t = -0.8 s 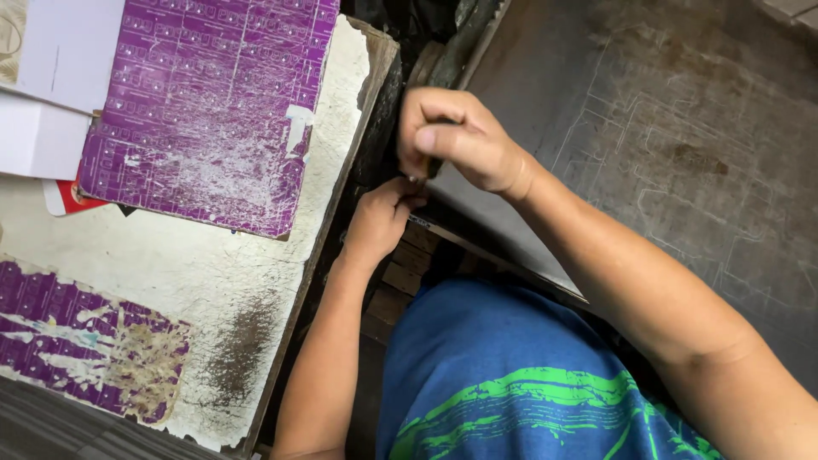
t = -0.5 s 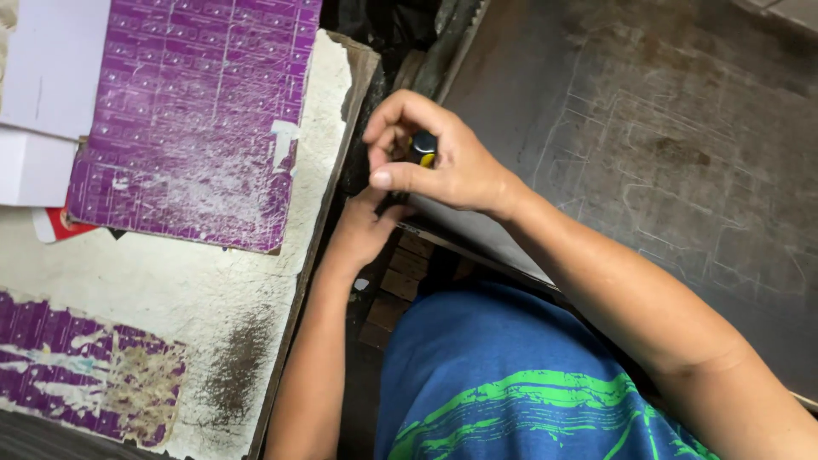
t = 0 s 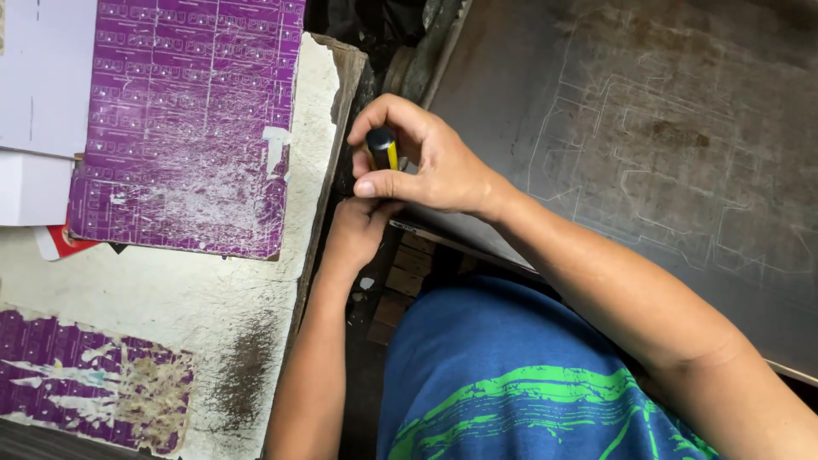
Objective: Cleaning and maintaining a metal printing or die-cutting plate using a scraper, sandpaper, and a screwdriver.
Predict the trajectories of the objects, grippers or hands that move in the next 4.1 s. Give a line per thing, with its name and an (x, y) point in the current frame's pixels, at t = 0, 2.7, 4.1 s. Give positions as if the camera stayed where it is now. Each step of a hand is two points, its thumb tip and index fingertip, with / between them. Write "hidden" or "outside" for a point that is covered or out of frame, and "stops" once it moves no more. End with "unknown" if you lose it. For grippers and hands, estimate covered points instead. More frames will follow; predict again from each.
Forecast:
thin yellow and black screwdriver: (383, 151) outside outside
left hand: (400, 206)/(394, 188) outside outside
right hand: (358, 192)/(356, 145) outside outside

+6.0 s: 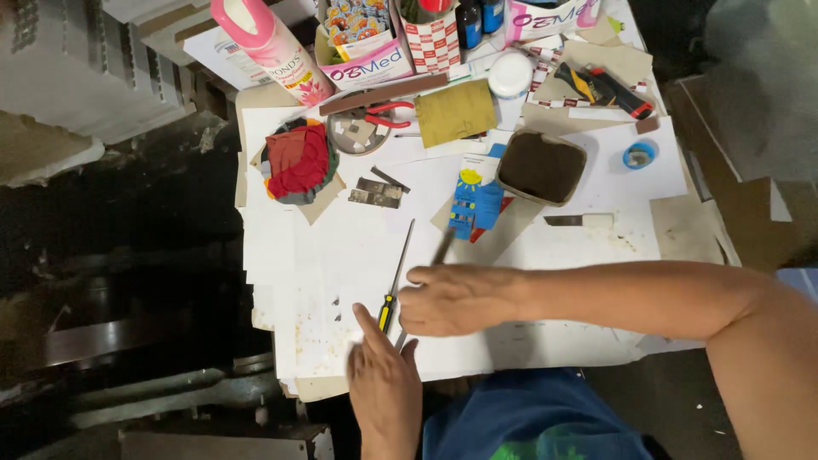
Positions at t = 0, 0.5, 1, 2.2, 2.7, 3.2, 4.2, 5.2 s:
wooden-handled scraper blade: (435, 262) (365, 387) outside outside outside outside outside hidden
large screwdriver with black and orange grip: hidden hidden hidden (384, 459) (354, 452) (355, 455) (409, 395) hidden
large metal cutting plate: (211, 447) (211, 447) (211, 447) (211, 447) (211, 447) outside outside outside
left hand: (406, 337)/(356, 316) (387, 427)/(383, 414) outside outside outside outside outside/(382, 451) outside
right hand: (424, 315)/(425, 312) (601, 93)/(630, 87) unknown

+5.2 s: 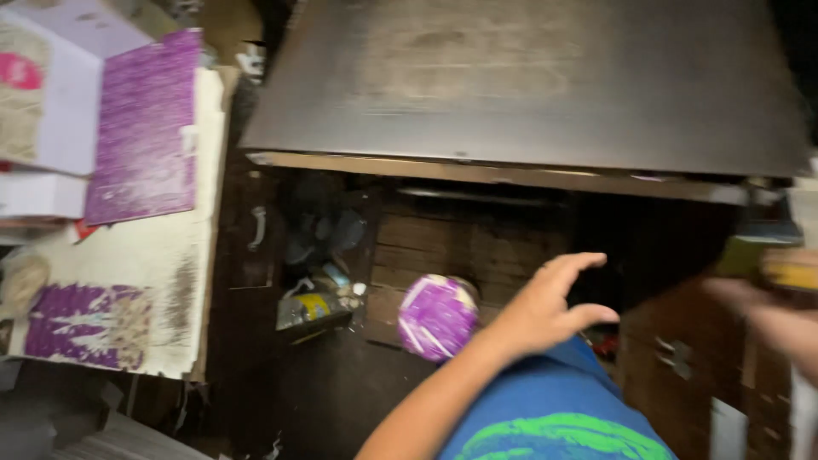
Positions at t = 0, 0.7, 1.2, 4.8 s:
thin yellow and black screwdriver: hidden (257, 268) (248, 209) (273, 179)
large screwdriver with black and orange grip: hidden (274, 214) (250, 170) outside
left hand: (605, 313)/(595, 258) (288, 287)/(294, 275) (270, 236)/(279, 229) (643, 194)/(639, 168)
right hand: (730, 299)/(739, 272) (322, 213)/(331, 226) (303, 181)/(307, 194) unknown

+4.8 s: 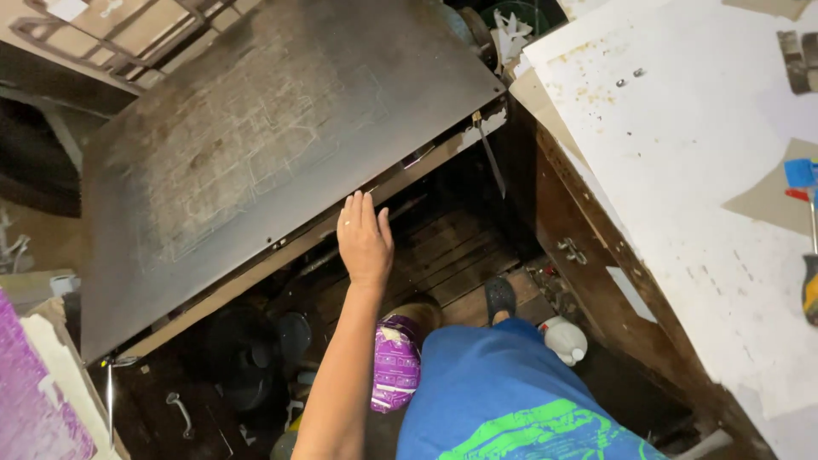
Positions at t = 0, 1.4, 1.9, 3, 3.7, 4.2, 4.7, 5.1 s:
red and black utility knife: hidden (392, 203) (375, 214) (334, 232) (269, 274) (244, 285) (239, 292) (261, 303)
large metal cutting plate: (262, 147) (261, 151) (279, 152) (265, 155) (258, 159) (247, 163) (240, 168) (240, 167)
left hand: (385, 209)/(367, 194) (358, 215)/(335, 210) (290, 263)/(272, 255) (282, 271)/(271, 254) (226, 310)/(194, 294) (206, 322)/(185, 301) (204, 321)/(184, 296) (215, 307)/(196, 290)

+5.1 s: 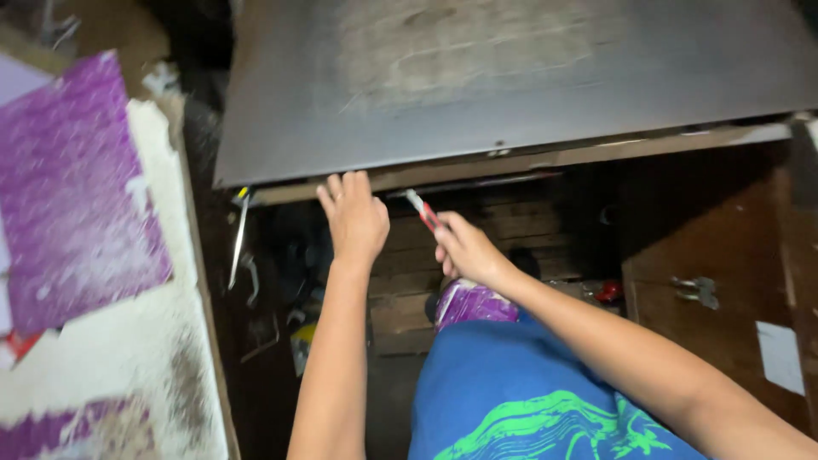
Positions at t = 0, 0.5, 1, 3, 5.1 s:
red and black utility knife: (428, 216) (631, 236) (655, 220) hidden outside
taped cream backing sheet: hidden hidden (499, 197) outside (472, 53)
large metal cutting plate: (492, 57) (463, 56) (500, 65) stops
left hand: (378, 200)/(365, 172) (480, 175)/(457, 163) (450, 227)/(462, 198) outside (622, 212)/(617, 198)
right hand: (441, 228)/(434, 220) (614, 218)/(605, 219) (676, 195)/(656, 192) unknown

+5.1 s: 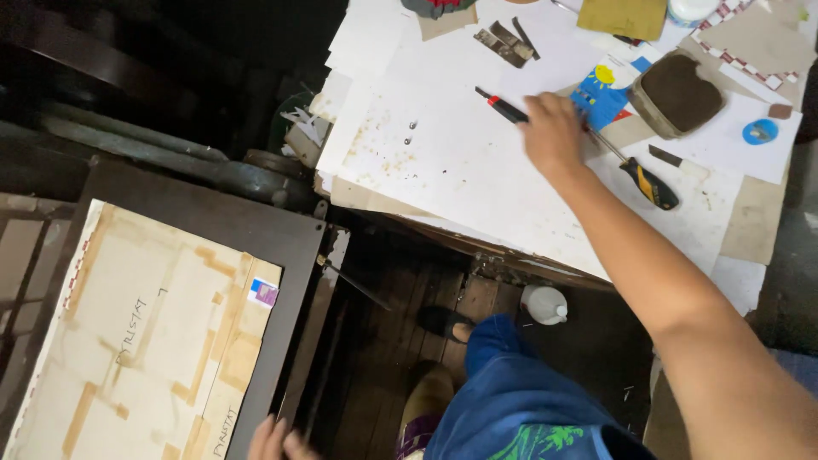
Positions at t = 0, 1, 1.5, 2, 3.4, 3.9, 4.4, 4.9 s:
thin yellow and black screwdriver: hidden hidden outside outside hidden outside (320, 219) (440, 128)
wooden-handled scraper blade: (354, 284) (323, 255) (333, 238) outside hidden outside (309, 242) (427, 140)
large screwdriver with black and orange grip: (635, 171) (376, 245) (339, 254) hidden outside (435, 276) (529, 109) (539, 119)
left hand: (299, 416)/(289, 409) (328, 251)/(338, 254) (332, 248)/(348, 256) outside unknown
right hand: (522, 125)/(529, 101) (378, 251)/(400, 249) (346, 250)/(359, 249) (394, 317)/(394, 306) outside (435, 274)/(444, 255) (528, 140)/(539, 109) (440, 99)/(429, 115)

